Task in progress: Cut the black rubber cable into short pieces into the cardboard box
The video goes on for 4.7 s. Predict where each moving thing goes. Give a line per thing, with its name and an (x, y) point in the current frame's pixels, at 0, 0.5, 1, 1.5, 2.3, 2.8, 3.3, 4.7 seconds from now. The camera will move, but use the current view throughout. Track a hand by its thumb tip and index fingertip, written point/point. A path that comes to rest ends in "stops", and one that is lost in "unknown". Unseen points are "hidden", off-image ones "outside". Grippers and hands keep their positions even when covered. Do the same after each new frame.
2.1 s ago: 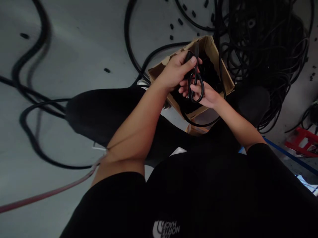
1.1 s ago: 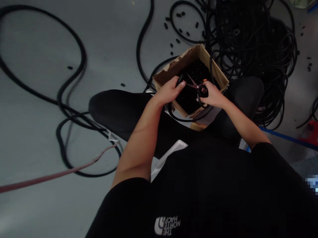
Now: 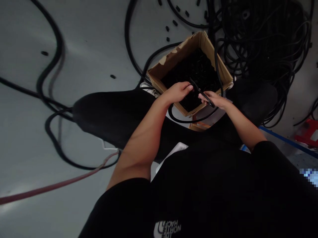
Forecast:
left hand: (197, 86)/(188, 92) (194, 88)/(192, 88) (191, 91)/(191, 90) (190, 89)/(191, 90) (188, 87)/(187, 87) (193, 90)/(193, 86) (193, 90)/(195, 86) (197, 90)/(196, 92)

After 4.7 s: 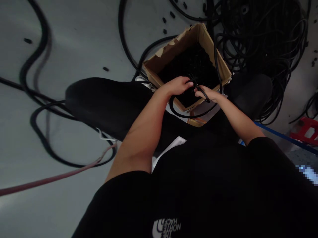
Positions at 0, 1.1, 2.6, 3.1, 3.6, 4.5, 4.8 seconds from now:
left hand: (195, 85)/(194, 87) (192, 84)/(190, 87) (191, 79)/(193, 78) (190, 82)/(192, 81) (192, 84)/(194, 82) (192, 84)/(192, 83) (189, 83)/(189, 83)

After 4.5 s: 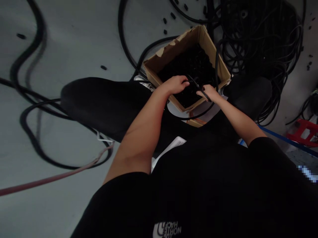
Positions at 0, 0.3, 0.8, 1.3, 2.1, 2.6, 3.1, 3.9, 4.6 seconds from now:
right hand: (196, 94)/(201, 94) (195, 97)/(202, 95) (194, 96)/(197, 96) (192, 97)/(196, 94) (189, 92)/(200, 90) (191, 95)/(196, 93) (189, 94)/(196, 91) (190, 92)/(200, 91) (192, 96)/(197, 93)

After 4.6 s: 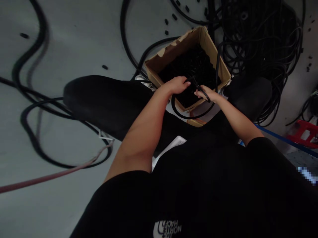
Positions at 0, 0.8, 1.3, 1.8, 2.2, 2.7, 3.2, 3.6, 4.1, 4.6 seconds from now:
black-handled scissors: (199, 88) (198, 89) (199, 88) (198, 85) (197, 85) (203, 93) (218, 88) (190, 117) (197, 109) (199, 99)
long black rubber cable: (187, 81) (188, 83) (185, 80) (187, 78) (187, 76) (104, 40) (105, 27) (107, 28) (126, 68) (183, 84)
left hand: (191, 85)/(189, 85) (191, 86)/(191, 86) (190, 84)/(188, 78) (190, 83)/(189, 83) (196, 77)/(193, 80) (72, 22)/(94, 36) (74, 12)/(98, 23) outside/(105, 32) (117, 40)/(113, 49) (192, 86)/(189, 85)
right hand: (192, 96)/(197, 93) (189, 94)/(198, 95) (187, 93)/(199, 92) (190, 91)/(197, 90) (183, 89)/(191, 88) (196, 100)/(202, 97) (206, 87)/(213, 88) (177, 123)/(182, 124) (187, 119)/(190, 107) (188, 101)/(197, 98)

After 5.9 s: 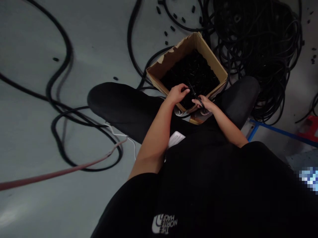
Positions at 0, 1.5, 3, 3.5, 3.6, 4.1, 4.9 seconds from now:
right hand: (185, 101)/(196, 100) (189, 95)/(192, 92) (190, 94)/(195, 92) (188, 96)/(195, 95) (187, 96)/(195, 95) (187, 95)/(198, 95) (187, 97)/(198, 96)

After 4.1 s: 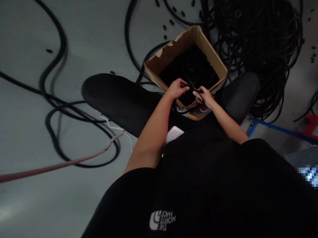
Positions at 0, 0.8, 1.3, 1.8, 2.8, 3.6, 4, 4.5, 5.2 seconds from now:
left hand: (190, 88)/(186, 85) (188, 90)/(187, 88) (190, 89)/(189, 87) (189, 87)/(187, 83) (190, 92)/(187, 87) (194, 88)/(191, 83) (192, 88)/(188, 84) (192, 89)/(188, 88) (193, 91)/(189, 91)

